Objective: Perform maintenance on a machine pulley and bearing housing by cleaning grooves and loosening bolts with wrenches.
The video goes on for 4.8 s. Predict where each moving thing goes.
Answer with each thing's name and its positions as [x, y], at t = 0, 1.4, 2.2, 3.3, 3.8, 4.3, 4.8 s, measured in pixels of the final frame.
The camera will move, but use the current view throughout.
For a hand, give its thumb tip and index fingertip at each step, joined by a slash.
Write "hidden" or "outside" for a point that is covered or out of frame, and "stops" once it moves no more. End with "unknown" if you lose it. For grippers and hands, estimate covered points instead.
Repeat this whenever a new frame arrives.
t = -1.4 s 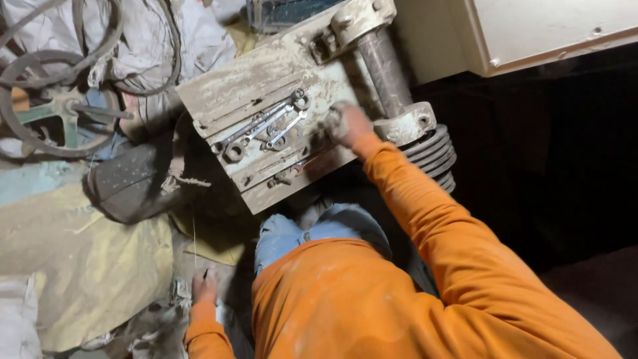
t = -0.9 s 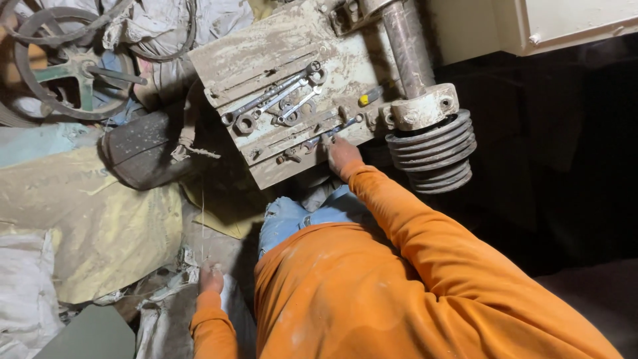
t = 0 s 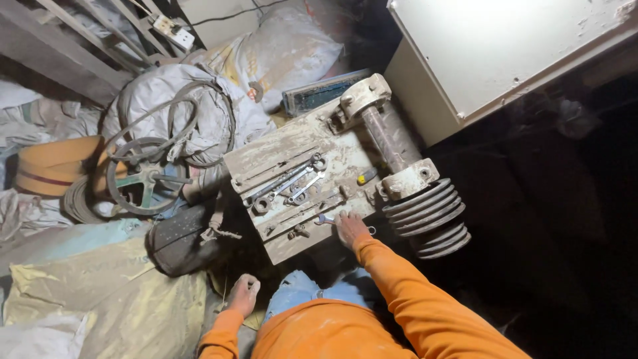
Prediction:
silver combination wrench: [346, 224] [396, 93] [394, 89] [508, 227] [436, 203] [423, 209] [472, 251]
half-round metal bearing housing cap: [409, 179] [409, 179] [409, 179] [409, 179] [409, 179] [410, 191] [372, 170]
left hand: [257, 282]/[254, 281] [406, 127]/[396, 117] [356, 204]/[347, 198] [295, 235]/[296, 229] [346, 230]/[343, 233] [390, 199]/[387, 206] [374, 192]/[369, 194]
right hand: [340, 226]/[339, 219] [403, 105]/[403, 100] [400, 103]/[402, 102] [499, 255]/[488, 249] [437, 226]/[436, 229] [442, 217]/[441, 222] [478, 271]/[471, 275]

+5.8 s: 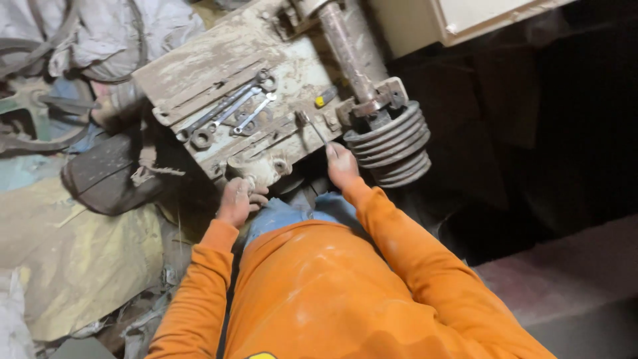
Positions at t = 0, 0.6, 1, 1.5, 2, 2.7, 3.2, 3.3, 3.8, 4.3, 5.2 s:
silver combination wrench: [317, 131] [307, 105] [300, 100] stops
half-round metal bearing housing cap: [257, 168] [245, 193] [281, 170] [263, 200] [247, 221] [191, 256] [174, 268] [169, 271] [226, 183] [336, 128] [332, 125]
screwdriver with yellow and grey handle: [320, 102] [320, 102] [320, 102] [320, 102] [320, 102] [320, 102] [319, 109] [319, 111] [318, 121] [394, 181] [382, 186]
left hand: [246, 181]/[253, 186] [226, 219]/[239, 226] [267, 207]/[266, 212] [248, 253]/[254, 204] [268, 281]/[237, 234] [214, 281]/[187, 248] [184, 288]/[190, 287] [185, 291]/[190, 284] [244, 215]/[234, 185] [348, 158]/[337, 125] [338, 151]/[329, 117]
right hand: [330, 146]/[328, 147] [317, 145]/[322, 133] [304, 224]/[279, 200] [253, 269]/[270, 225] [247, 277]/[240, 207] [285, 159]/[295, 146] [315, 83]/[332, 71] [318, 83]/[331, 76] [320, 144]/[313, 134] [385, 201]/[385, 191] [386, 204]/[396, 178]

